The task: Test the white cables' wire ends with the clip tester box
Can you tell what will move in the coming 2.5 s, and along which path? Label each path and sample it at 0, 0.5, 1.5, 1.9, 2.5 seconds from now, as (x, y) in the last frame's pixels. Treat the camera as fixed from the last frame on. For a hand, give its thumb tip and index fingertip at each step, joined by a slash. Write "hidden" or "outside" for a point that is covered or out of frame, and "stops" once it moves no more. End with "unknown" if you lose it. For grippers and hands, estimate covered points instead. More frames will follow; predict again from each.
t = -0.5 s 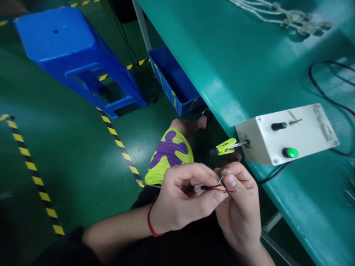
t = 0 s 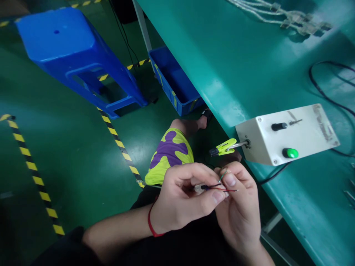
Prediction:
black cable with coloured wire ends: (209, 188) (203, 178) (189, 154) (189, 152) (194, 154)
left hand: (226, 199)/(222, 192) (217, 181)/(215, 178) (202, 153)/(200, 151) (203, 151)/(201, 150) (204, 152)/(205, 151)
right hand: (226, 175)/(226, 180) (224, 173)/(225, 178) (236, 149)/(224, 136) (237, 145)/(227, 140) (237, 146)/(227, 140)

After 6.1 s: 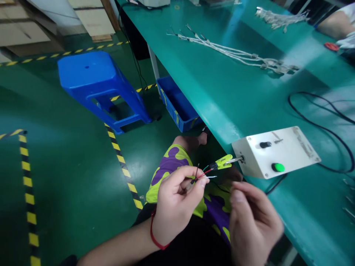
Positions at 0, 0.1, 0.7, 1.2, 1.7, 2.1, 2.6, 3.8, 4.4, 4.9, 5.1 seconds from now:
black cable with coloured wire ends: (197, 178) (200, 184) (217, 206) (214, 201) (213, 203) (215, 200) (215, 200) (201, 185) (191, 166) (194, 165) (194, 168)
left hand: (204, 179)/(203, 181) (207, 183)/(207, 186) (225, 211)/(233, 212) (224, 206)/(226, 205) (225, 207)/(227, 209) (221, 206)/(229, 209) (220, 206)/(226, 211) (209, 187)/(210, 187) (201, 165)/(203, 162) (203, 164)/(204, 164) (202, 166)/(203, 166)
right hand: (232, 192)/(237, 183) (223, 194)/(224, 185) (227, 192)/(227, 195) (228, 192)/(231, 198) (223, 191)/(224, 195) (226, 194)/(218, 190) (224, 190)/(220, 192) (216, 187)/(218, 183) (227, 168)/(223, 180) (236, 162)/(221, 159) (235, 162)/(221, 157)

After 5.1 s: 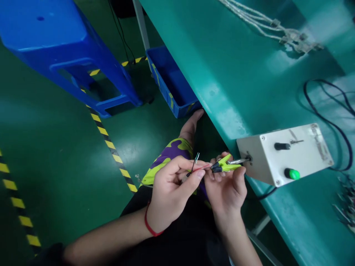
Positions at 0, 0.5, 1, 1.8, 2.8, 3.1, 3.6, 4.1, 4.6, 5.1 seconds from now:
black cable with coloured wire ends: (192, 171) (194, 174) (196, 175) (197, 176) (196, 172) (195, 173) (194, 173) (199, 191) (213, 206) (213, 205)
left hand: (203, 169)/(204, 170) (205, 175)/(205, 175) (207, 175)/(205, 175) (208, 175)/(207, 178) (205, 173)/(203, 174) (204, 173)/(204, 173) (202, 174)/(202, 174) (210, 191)/(211, 195) (226, 208)/(226, 214) (224, 207)/(226, 212)

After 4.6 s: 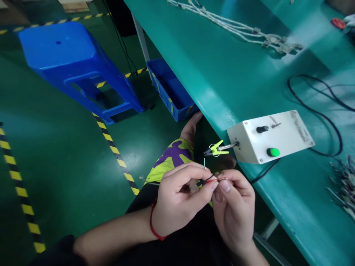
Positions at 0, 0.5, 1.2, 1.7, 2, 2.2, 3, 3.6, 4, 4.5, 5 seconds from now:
black cable with coloured wire ends: (205, 181) (205, 181) (187, 156) (187, 155) (190, 157) (190, 157) (191, 158) (190, 158) (187, 161) (201, 179) (205, 184)
left hand: (215, 181)/(214, 184) (214, 182)/(215, 184) (196, 156)/(198, 153) (197, 155)/(198, 152) (199, 157)/(198, 155) (199, 158)/(199, 155) (199, 158)/(199, 157) (198, 158)/(197, 159) (195, 161)/(195, 162) (211, 181)/(209, 181) (218, 185)/(218, 185)
right hand: (220, 180)/(220, 179) (222, 176)/(223, 184) (225, 153)/(214, 164) (226, 149)/(217, 145) (225, 149)/(217, 146) (226, 149)/(217, 145) (221, 169)/(232, 161) (250, 162)/(280, 154) unknown

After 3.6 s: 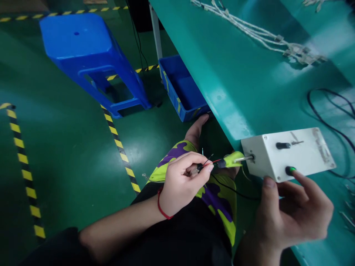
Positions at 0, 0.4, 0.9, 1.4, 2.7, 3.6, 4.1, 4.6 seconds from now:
black cable with coloured wire ends: (202, 166) (200, 170) (214, 191) (219, 197) (199, 163) stops
left hand: (210, 168)/(209, 169) (208, 171)/(209, 172) (225, 195)/(225, 197) (233, 201)/(234, 201) (209, 164)/(209, 162) stops

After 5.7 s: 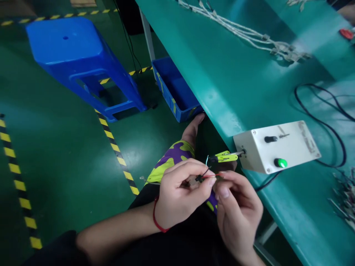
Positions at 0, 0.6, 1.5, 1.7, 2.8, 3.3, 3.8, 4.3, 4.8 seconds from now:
black cable with coloured wire ends: (202, 177) (209, 184) (194, 162) stops
left hand: (211, 179)/(213, 179) (218, 187)/(218, 186) (205, 164)/(204, 161) (205, 163)/(204, 161) (207, 164)/(206, 162) (205, 165)/(205, 163) (206, 165)/(206, 163) (206, 165)/(204, 163) (203, 164)/(203, 164)

